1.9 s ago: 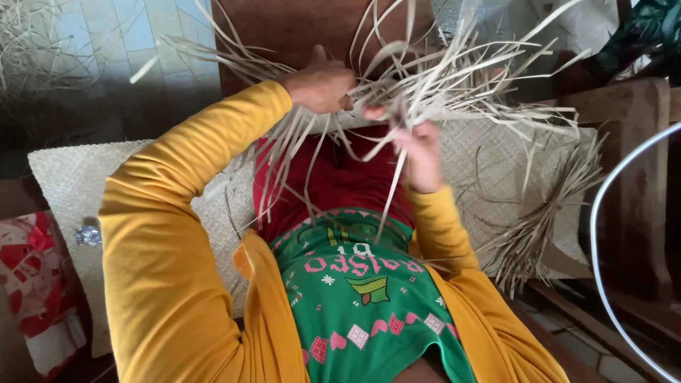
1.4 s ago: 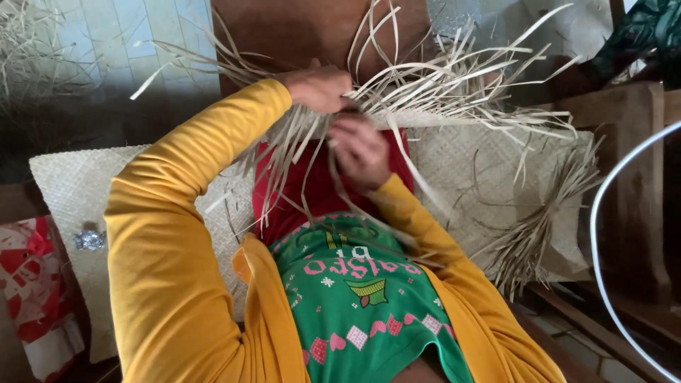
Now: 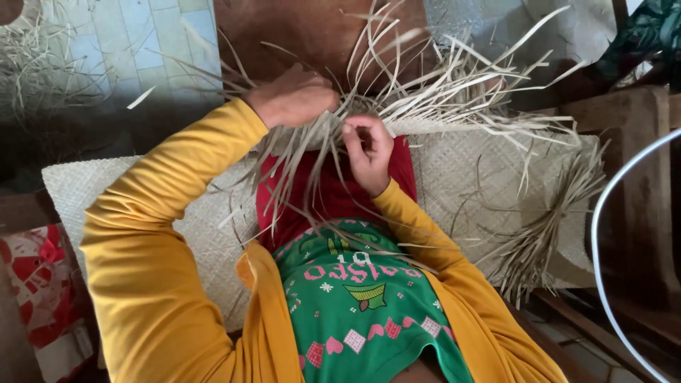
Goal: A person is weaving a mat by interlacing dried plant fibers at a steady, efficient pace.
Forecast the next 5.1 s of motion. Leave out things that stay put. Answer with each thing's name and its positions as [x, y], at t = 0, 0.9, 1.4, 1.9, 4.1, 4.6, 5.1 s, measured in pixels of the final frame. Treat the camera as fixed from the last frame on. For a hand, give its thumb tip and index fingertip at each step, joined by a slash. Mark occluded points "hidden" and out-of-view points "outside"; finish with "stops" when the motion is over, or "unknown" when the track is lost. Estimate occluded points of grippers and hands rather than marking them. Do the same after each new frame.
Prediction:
left hand: [310, 105]/[315, 111] [336, 103]/[348, 109] [334, 104]/[346, 104] unknown
right hand: [343, 131]/[345, 121] [371, 135]/[368, 126] [371, 132]/[365, 123] [358, 128]/[361, 130] [351, 121]/[350, 113] [353, 108]/[347, 102] [349, 101]/[351, 91]

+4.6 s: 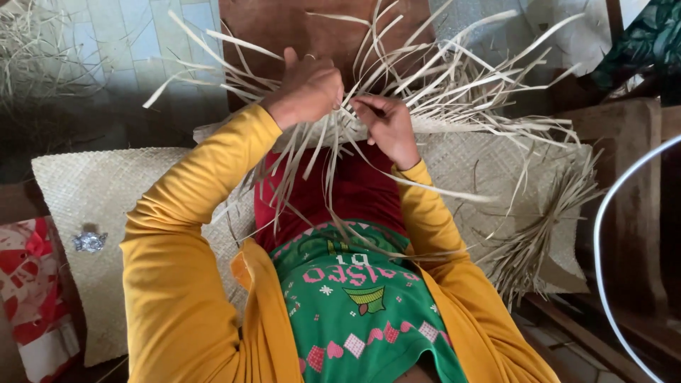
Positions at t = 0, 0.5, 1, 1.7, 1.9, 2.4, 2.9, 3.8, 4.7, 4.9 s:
left hand: [336, 100]/[332, 106] [326, 96]/[326, 103] [320, 100]/[327, 106] [326, 98]/[323, 111] [332, 100]/[328, 111] [332, 111]/[330, 117] [331, 112]/[330, 114] [335, 107]/[330, 116] [343, 115]/[334, 118] [342, 116]/[342, 118]
right hand: [356, 108]/[351, 102] [354, 101]/[356, 92] [348, 101]/[352, 94] [340, 129]/[335, 116] [351, 127]/[345, 115] [344, 130]/[338, 122] [360, 121]/[354, 118] [349, 127]/[350, 125] [346, 140]/[338, 133] [348, 140]/[343, 133]

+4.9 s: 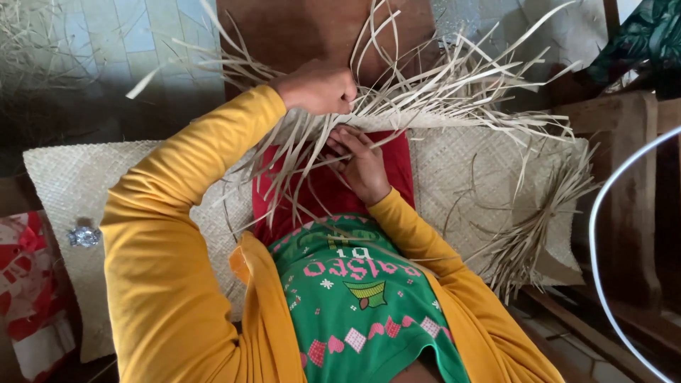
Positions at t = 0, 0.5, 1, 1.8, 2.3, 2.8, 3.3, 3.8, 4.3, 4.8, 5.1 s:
right hand: [347, 134]/[342, 126] [344, 141]/[337, 132] [349, 138]/[348, 128] [376, 111]/[370, 101] [355, 124]/[353, 120] [375, 132]/[383, 123] [347, 128]/[338, 122] [353, 143]/[346, 133] [392, 110]/[388, 99] [365, 111]/[361, 103] [362, 112]/[363, 101]

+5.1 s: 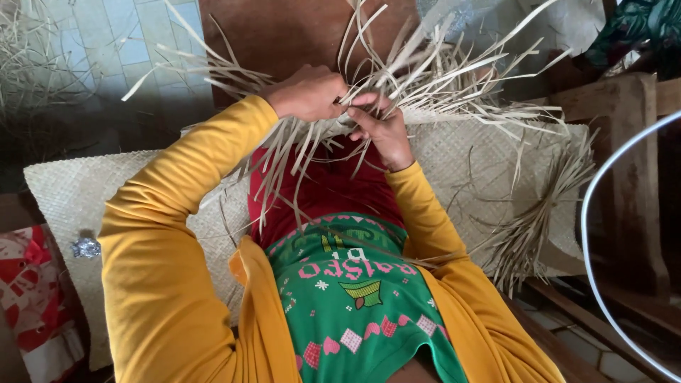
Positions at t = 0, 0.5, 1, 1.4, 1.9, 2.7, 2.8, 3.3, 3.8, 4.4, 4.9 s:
left hand: [333, 110]/[323, 109] [336, 109]/[325, 111] [335, 111]/[330, 111] [342, 109]/[328, 109] [341, 105]/[335, 103] [337, 109]/[327, 111] [339, 110]/[328, 112] [337, 110]/[327, 108] [341, 106]/[336, 107] [347, 106]/[333, 104] [396, 15]/outside
right hand: [352, 113]/[353, 102] [353, 116]/[358, 111] [360, 100]/[364, 100] [376, 96]/[374, 86] [349, 117]/[349, 106] [381, 92]/[376, 83] [380, 93]/[377, 80] [373, 99]/[369, 97] [335, 145]/[333, 140] [477, 151]/[451, 157] [369, 119]/[370, 107]

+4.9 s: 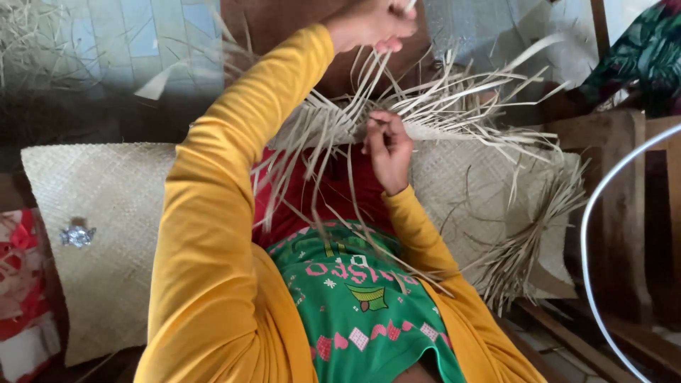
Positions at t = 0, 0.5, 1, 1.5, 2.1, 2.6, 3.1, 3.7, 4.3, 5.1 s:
long dried fiber strip: hidden hidden hidden hidden hidden hidden [111, 363] [78, 155] [200, 56] [276, 52]
left hand: [407, 32]/[407, 17] [335, 109]/[344, 113] [336, 110]/[342, 114] unknown
right hand: [375, 128]/[377, 117] [372, 127]/[368, 121] [372, 127]/[367, 120] [356, 130]/[358, 128] [360, 127]/[359, 115] [356, 120]/[355, 121] [354, 104]/[349, 97] [359, 110]/[364, 109] [370, 137]/[365, 128] [372, 135]/[369, 125]

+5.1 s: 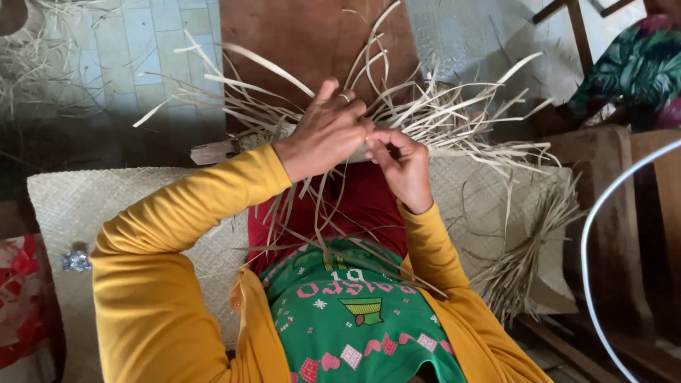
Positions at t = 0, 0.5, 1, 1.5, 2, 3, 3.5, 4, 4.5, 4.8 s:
long dried fiber strip: [279, 72] [265, 59] [258, 74] [232, 79] hidden hidden hidden hidden hidden hidden
left hand: [357, 134]/[355, 135] [283, 57]/[295, 39] [333, 103]/[335, 112] [312, 108]/[322, 109] [321, 131]/[325, 127] [325, 139]/[327, 136] [324, 134]/[328, 129] [326, 133]/[331, 129] [331, 136]/[334, 133] [328, 134]/[330, 135]
right hand: [371, 149]/[367, 140] [368, 130]/[362, 122] [367, 137]/[364, 126] [340, 140]/[340, 132] [348, 128]/[337, 125] [352, 141]/[347, 129] [351, 143]/[349, 134] [351, 145]/[348, 136] [352, 145]/[350, 137] [351, 145]/[351, 141]

